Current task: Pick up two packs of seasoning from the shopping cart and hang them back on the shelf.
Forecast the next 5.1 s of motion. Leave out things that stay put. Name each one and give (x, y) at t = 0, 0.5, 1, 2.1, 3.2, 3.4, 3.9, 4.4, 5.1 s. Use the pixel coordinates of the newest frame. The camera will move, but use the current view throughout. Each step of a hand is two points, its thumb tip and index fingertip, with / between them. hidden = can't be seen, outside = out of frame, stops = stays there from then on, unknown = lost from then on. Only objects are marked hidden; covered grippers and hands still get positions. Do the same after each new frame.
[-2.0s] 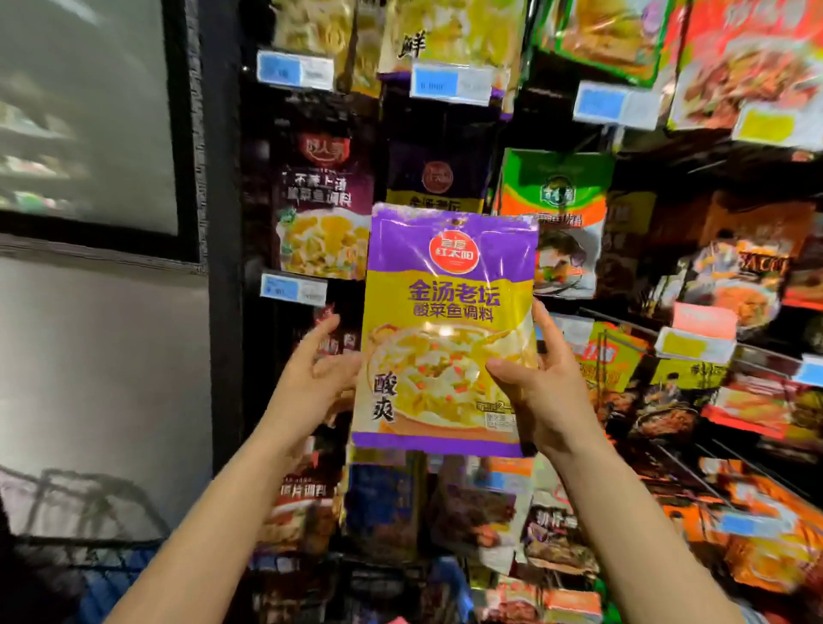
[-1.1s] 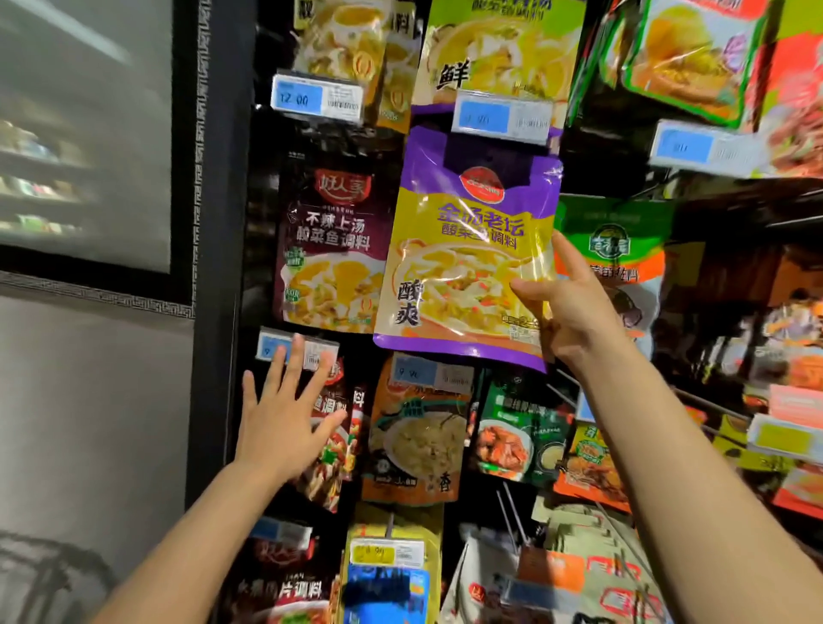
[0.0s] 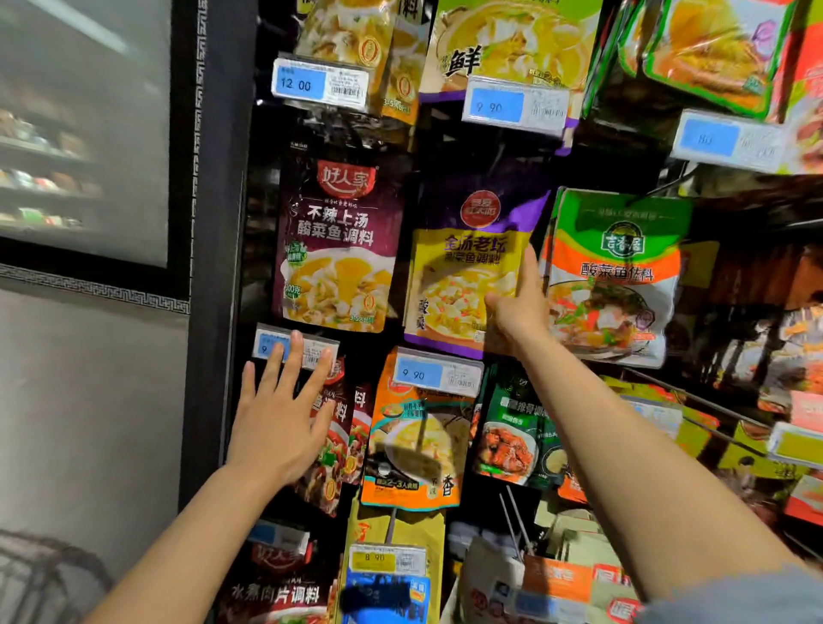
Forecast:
purple and yellow seasoning packet: (473, 261) (472, 286) (472, 286) hidden hidden hidden hidden hidden hidden
left hand: (329, 400)/(321, 353) (335, 414)/(326, 346) outside outside outside outside outside outside outside
right hand: (484, 295)/(524, 240) (497, 375)/(517, 351) outside outside outside outside outside outside outside

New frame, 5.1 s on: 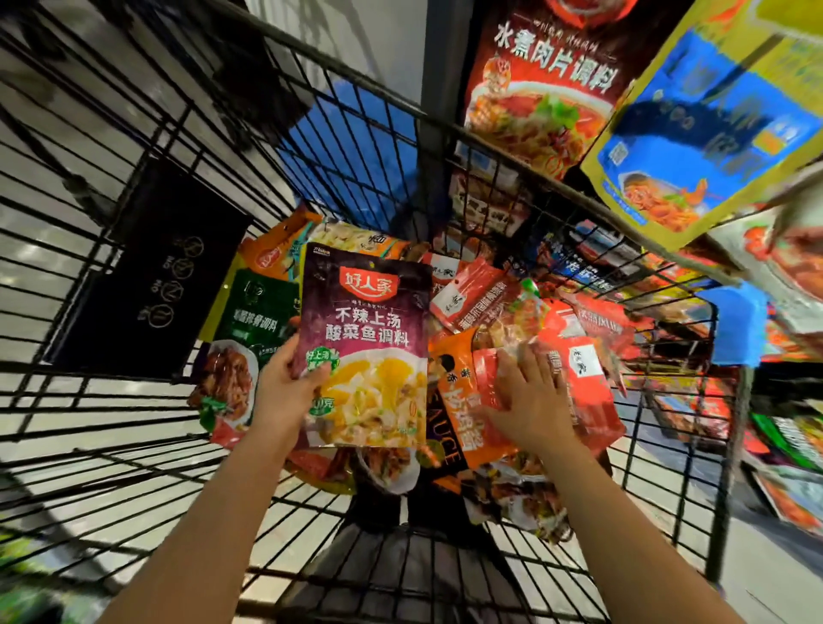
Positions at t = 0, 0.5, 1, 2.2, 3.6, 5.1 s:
yellow and orange braised chicken sauce packet: (296, 263) (286, 226) (204, 229) (224, 248) (349, 301) (365, 304)
maroon fish seasoning packet: (364, 347) (330, 323) (260, 321) (288, 338) (374, 319) (383, 318)
orange and black chicken sauce packet: (444, 418) (444, 418) (409, 332) (431, 337) (443, 354) (456, 384)
left hand: (333, 366)/(321, 332) (288, 339)/(271, 289) (216, 352)/(193, 295) (250, 358)/(231, 313) (393, 355)/(359, 342) (389, 372)/(351, 345)
right hand: (472, 401)/(503, 345) (443, 363)/(432, 329) (390, 321)/(405, 275) (398, 445)/(408, 378) (415, 410)/(449, 344) (480, 385)/(516, 335)

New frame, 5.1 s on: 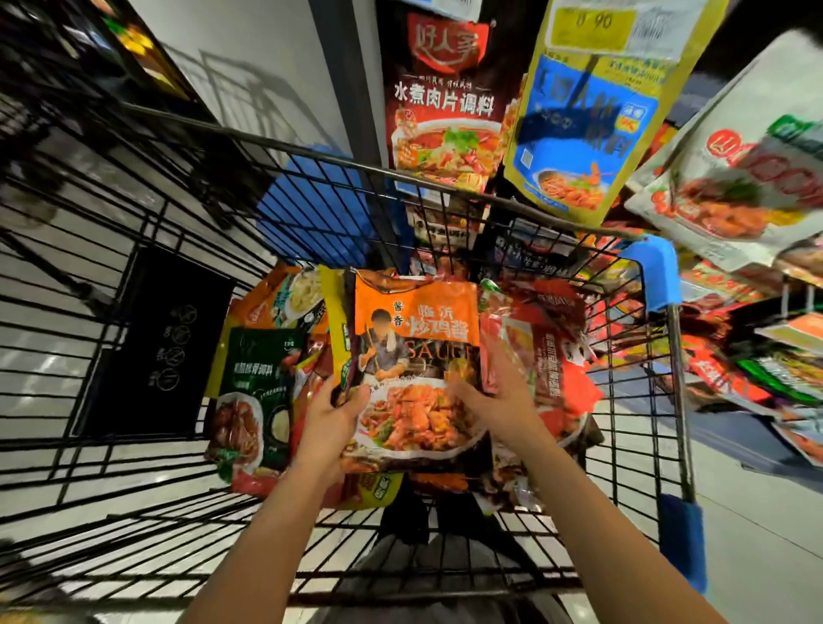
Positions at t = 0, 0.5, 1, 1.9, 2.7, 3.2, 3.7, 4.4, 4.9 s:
yellow and orange braised chicken sauce packet: (337, 328) (288, 283) (468, 53) hidden hidden hidden hidden hidden hidden
maroon fish seasoning packet: (351, 335) (312, 280) (561, 152) hidden hidden hidden hidden hidden hidden
orange and black chicken sauce packet: (417, 373) (430, 345) (803, 350) hidden hidden hidden hidden hidden hidden
left hand: (367, 382)/(334, 367) (344, 369)/(326, 330) (584, 319)/(541, 250) unknown
right hand: (445, 374)/(470, 326) (427, 419)/(510, 306) unknown

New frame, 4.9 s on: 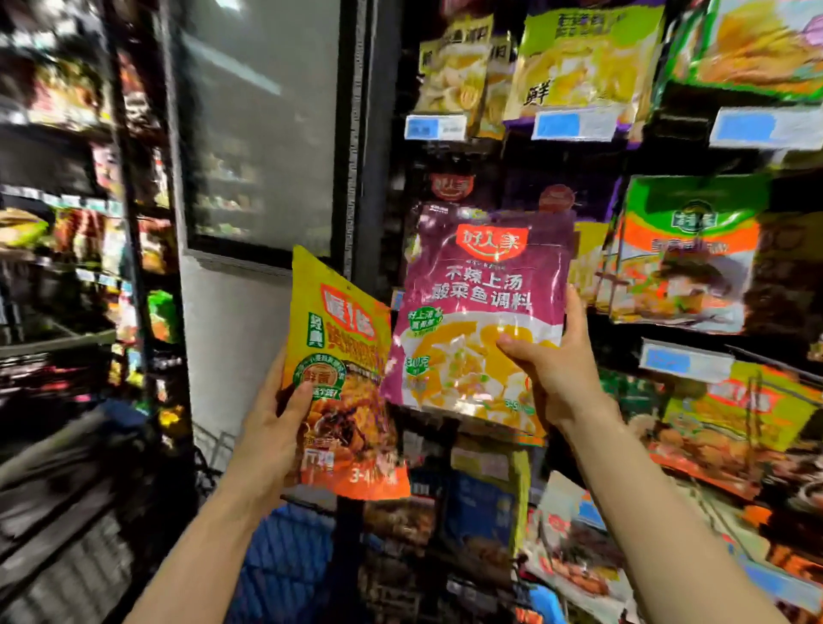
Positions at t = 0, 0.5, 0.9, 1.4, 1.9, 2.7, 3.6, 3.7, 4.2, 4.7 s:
yellow and orange braised chicken sauce packet: (341, 380) (329, 338) (333, 329) (335, 334) (333, 333) (334, 359) (747, 433) (780, 457) outside outside
maroon fish seasoning packet: (478, 322) (450, 253) (446, 227) (448, 221) (452, 223) (450, 229) (413, 235) (413, 235) (413, 235) hidden
left hand: (310, 375)/(305, 336) (304, 329)/(300, 295) (307, 315)/(302, 284) (305, 319)/(298, 288) (305, 320)/(298, 289) (299, 350)/(296, 317) (671, 426)/(656, 378) (705, 443)/(679, 393) (763, 558)/(755, 520) (778, 559)/(759, 517)
right hand: (496, 343)/(545, 280) (451, 268)/(482, 216) (450, 233)/(478, 184) (448, 228)/(473, 176) (448, 229)/(475, 187) (468, 273)/(487, 242) (801, 487)/outside outside outside outside

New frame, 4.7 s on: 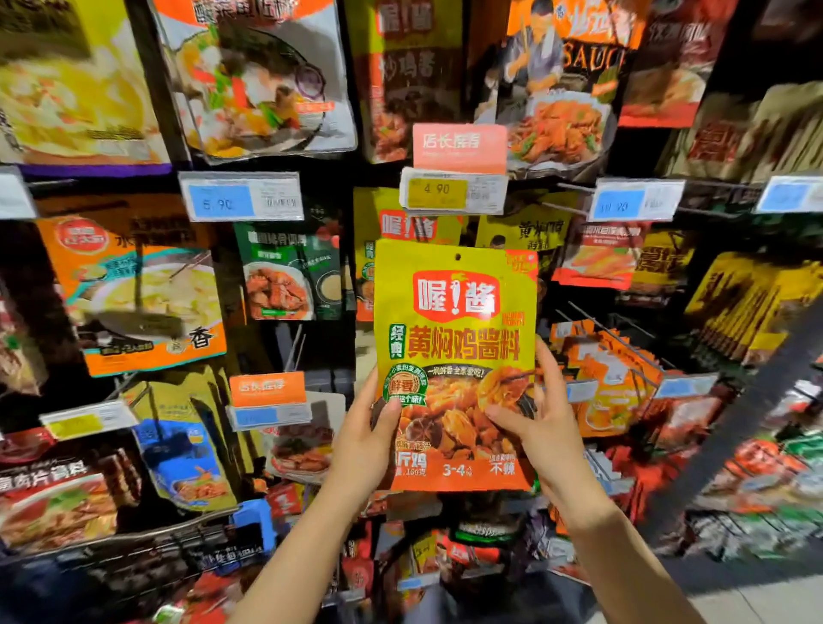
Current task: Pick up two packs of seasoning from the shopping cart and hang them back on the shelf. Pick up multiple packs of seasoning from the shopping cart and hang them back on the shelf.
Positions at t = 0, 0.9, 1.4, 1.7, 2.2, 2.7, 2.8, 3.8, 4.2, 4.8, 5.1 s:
yellow and orange braised chicken sauce packet: (457, 367) (441, 317) (439, 322) (443, 324) (414, 282) (405, 268) (401, 266) hidden hidden hidden hidden
left hand: (396, 395)/(387, 356) (389, 358)/(385, 324) (387, 362)/(383, 331) (388, 357)/(386, 327) (294, 412)/(280, 383) (314, 456)/(297, 382) (312, 448)/(295, 383) outside outside outside outside
right hand: (490, 406)/(530, 338) (474, 360)/(513, 284) (476, 358)/(511, 280) (477, 357)/(516, 281) (453, 307)/(470, 262) (442, 304)/(453, 272) (435, 313)/(442, 287) outside outside outside outside

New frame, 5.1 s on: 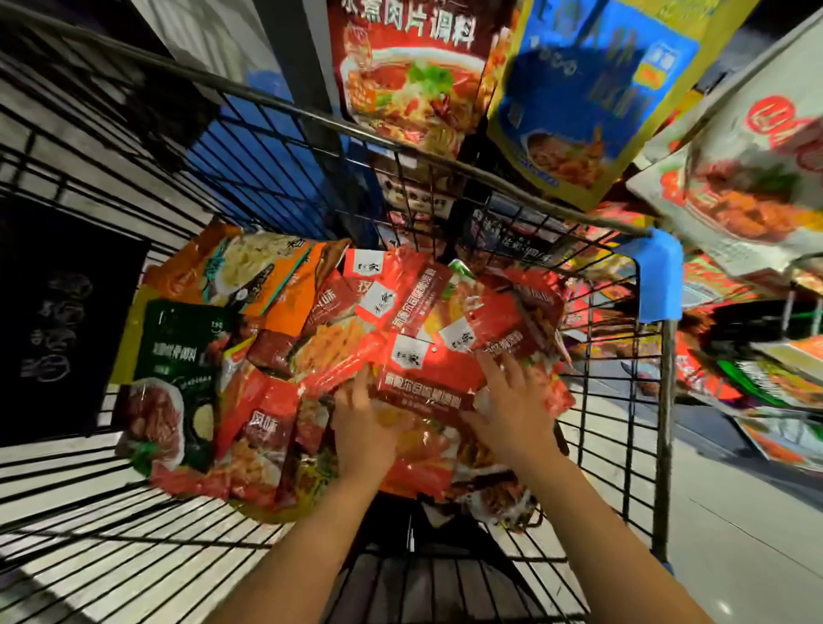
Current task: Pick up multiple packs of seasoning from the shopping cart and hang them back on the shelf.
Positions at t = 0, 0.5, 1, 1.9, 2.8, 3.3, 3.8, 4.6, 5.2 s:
red marinade packet with white label: (422, 412) (363, 390) (304, 385) (345, 369) (356, 373) (353, 375) (316, 377) hidden hidden
red marinade packet with white label: (499, 358) (489, 349) (336, 357) (354, 355) (364, 363) (363, 364) (329, 366) hidden hidden
red marinade packet with white label: (435, 302) (435, 302) (435, 302) (459, 318) (362, 352) (362, 352) (333, 357) (211, 312) (160, 334)
red cumin seasoning packet: (534, 299) (534, 299) (534, 299) (534, 299) (511, 312) (475, 304) (424, 351) (295, 347) (246, 358)
red cumin seasoning packet: hidden (380, 275) (380, 275) (380, 275) (380, 275) (380, 275) (380, 275) (379, 297) (378, 307)
left hand: (410, 415)/(364, 362) (355, 392)/(347, 377) (316, 364)/(310, 340) (318, 349)/(319, 342) (348, 378)/(332, 351) (353, 379)/(333, 345) (345, 345)/(338, 344) (305, 357)/(276, 330) (256, 359)/(219, 338)
right hand: (462, 406)/(480, 344) (490, 412)/(486, 359) (343, 389)/(337, 344) (448, 361)/(453, 356) (497, 345)/(515, 318) (505, 355)/(496, 313) (435, 347)/(472, 301) (399, 353)/(410, 318) (380, 330)/(411, 288)

